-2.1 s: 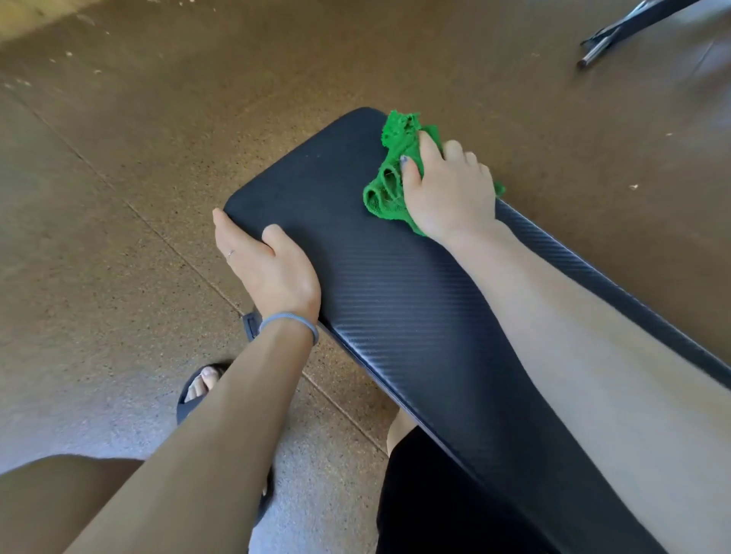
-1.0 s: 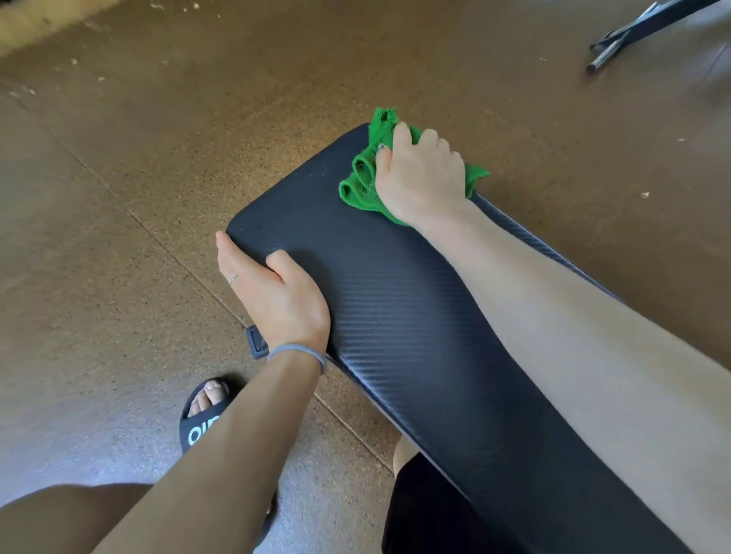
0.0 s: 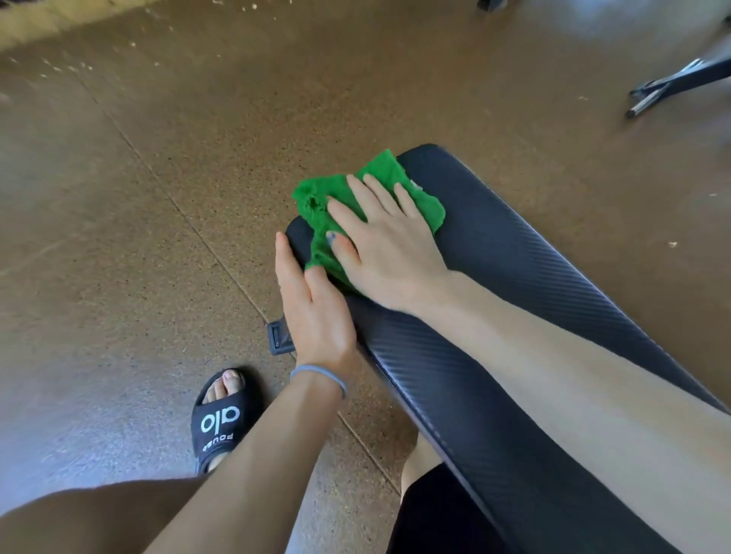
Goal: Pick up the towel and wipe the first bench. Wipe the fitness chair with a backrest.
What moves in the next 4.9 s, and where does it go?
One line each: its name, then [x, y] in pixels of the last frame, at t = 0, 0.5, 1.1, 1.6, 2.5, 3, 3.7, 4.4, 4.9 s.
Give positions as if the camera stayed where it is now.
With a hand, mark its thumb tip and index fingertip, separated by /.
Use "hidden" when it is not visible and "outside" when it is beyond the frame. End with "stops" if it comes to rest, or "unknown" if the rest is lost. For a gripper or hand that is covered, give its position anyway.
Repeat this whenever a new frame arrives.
green towel: [360, 214] [309, 228] [306, 238] [433, 156] [328, 222] [350, 270] [415, 167] [351, 158] hidden
left hand: [302, 268]/[272, 233] [271, 287]/[302, 285] [264, 278]/[291, 260] [290, 260]/[285, 251] [241, 266]/[284, 257] [243, 262]/[286, 258] [282, 247]/[287, 248] [247, 216]/[229, 208] unknown
right hand: [339, 235]/[333, 205] [273, 232]/[281, 220] [284, 255]/[293, 241] [432, 130]/[444, 162] [294, 237]/[291, 217] [333, 317]/[308, 277] [400, 174]/[417, 163] [336, 154]/[344, 162] unknown

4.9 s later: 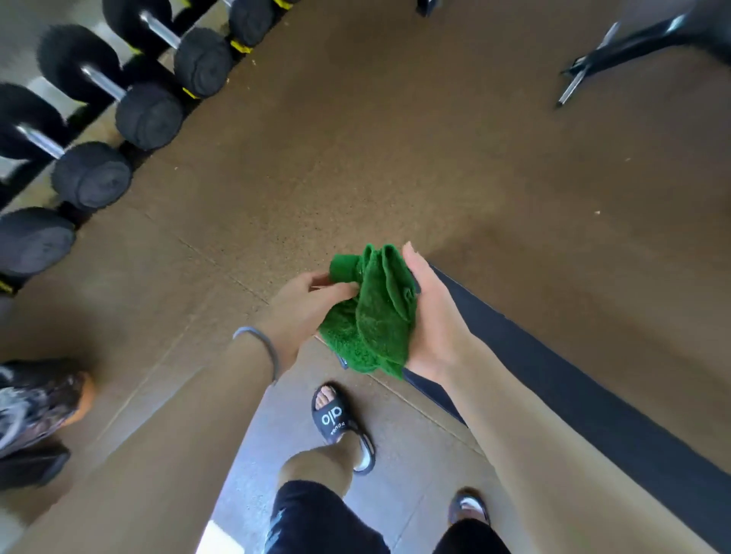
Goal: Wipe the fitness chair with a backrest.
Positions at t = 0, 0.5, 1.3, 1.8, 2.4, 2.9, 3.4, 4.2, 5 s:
green towel: [371, 308] [437, 185] outside outside outside outside outside outside outside
left hand: [355, 288]/[347, 281] [425, 168]/[419, 178] outside outside outside outside outside outside outside
right hand: [400, 250]/[346, 271] [443, 142]/[409, 140] [448, 36]/[442, 22] outside outside outside outside outside outside

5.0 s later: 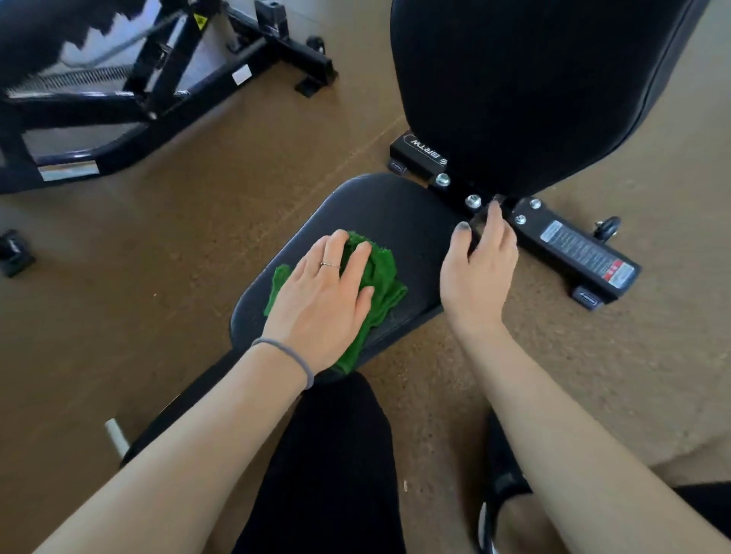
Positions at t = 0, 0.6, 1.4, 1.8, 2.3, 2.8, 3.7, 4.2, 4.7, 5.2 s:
green towel: [346, 295] [362, 256] [324, 319] [312, 311] [314, 270] [322, 244] [389, 276] [419, 281] [431, 260] [420, 231]
left hand: [364, 285]/[356, 246] [385, 248]/[388, 210] [342, 320]/[351, 277] [327, 309]/[328, 263] [326, 265]/[322, 223] [335, 235]/[331, 197] [409, 273]/[415, 236] [442, 290]/[456, 251] [452, 263]/[460, 224] [436, 228]/[444, 191]
right hand: [466, 226]/[493, 207] [471, 250]/[478, 241] [425, 255]/[472, 238] [414, 255]/[468, 240] [410, 258]/[453, 242] [418, 260]/[453, 242] [477, 230]/[462, 229] [510, 247]/[473, 234] [506, 233]/[465, 235] [488, 228]/[466, 230]

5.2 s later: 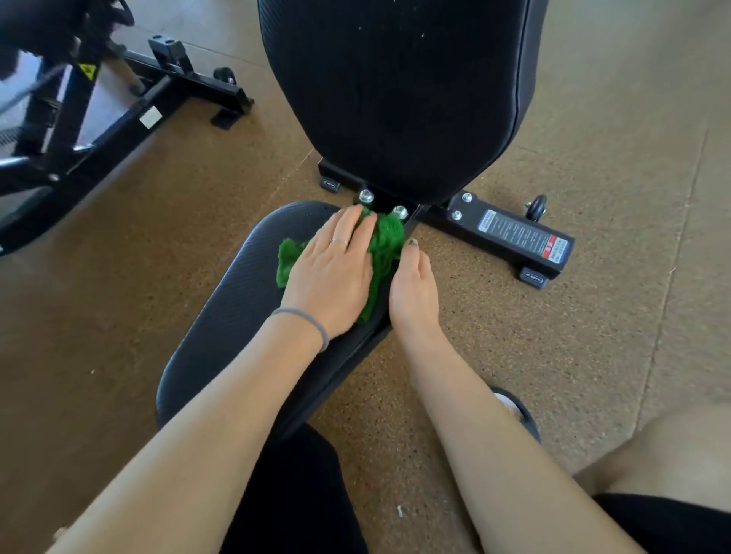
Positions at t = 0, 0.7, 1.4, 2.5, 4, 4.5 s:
green towel: [348, 257] [330, 216] [309, 216] [295, 349] [181, 351] [189, 419]
left hand: [363, 251]/[364, 212] [336, 200]/[334, 192] [323, 202]/[317, 191] [315, 352]/[324, 311] [160, 349]/[180, 345] [169, 409]/[150, 384]
right hand: [414, 241]/[396, 245] [411, 243]/[393, 261] [418, 240]/[388, 248] [388, 260]/[412, 259] [371, 291]/[423, 288] [369, 290]/[422, 289]

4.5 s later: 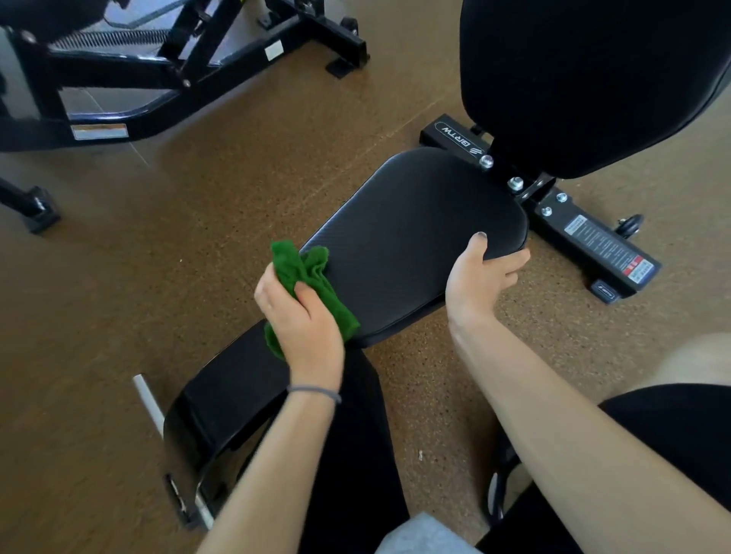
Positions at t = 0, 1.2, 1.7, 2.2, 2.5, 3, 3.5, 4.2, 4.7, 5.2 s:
green towel: [308, 297] [448, 263] [467, 244] [507, 155] [617, 81] [670, 35] [607, 44] [565, 49] [535, 48] [464, 75]
left hand: [299, 282]/[283, 260] [459, 287]/[480, 248] [486, 268]/[503, 233] [501, 125]/[510, 97] [614, 54]/outside [682, 39]/outside [609, 41]/outside [570, 46]/[547, 3] [545, 38]/outside [470, 83]/[456, 50]
right hand: [485, 236]/[526, 253] [546, 244]/[498, 250] [570, 234]/[529, 247] outside outside outside/[714, 1] outside outside/[724, 19] outside outside

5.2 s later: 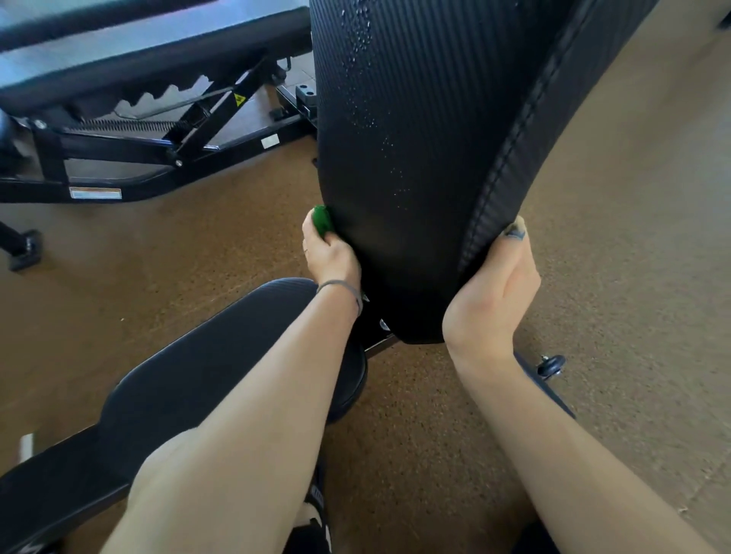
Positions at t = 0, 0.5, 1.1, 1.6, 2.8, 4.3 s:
green towel: [324, 228] [323, 192] [403, 338] [383, 301] [396, 187] [386, 119]
left hand: [327, 237]/[319, 206] [328, 209]/[318, 172] [391, 325]/[371, 287] [387, 290]/[368, 255] [386, 207]/[389, 145] [395, 147]/[372, 77]
right hand: [510, 235]/[486, 260] [510, 238]/[484, 261] [516, 234]/[487, 264] [515, 231]/[493, 265] [516, 207]/[455, 216] [568, 112]/[516, 112]

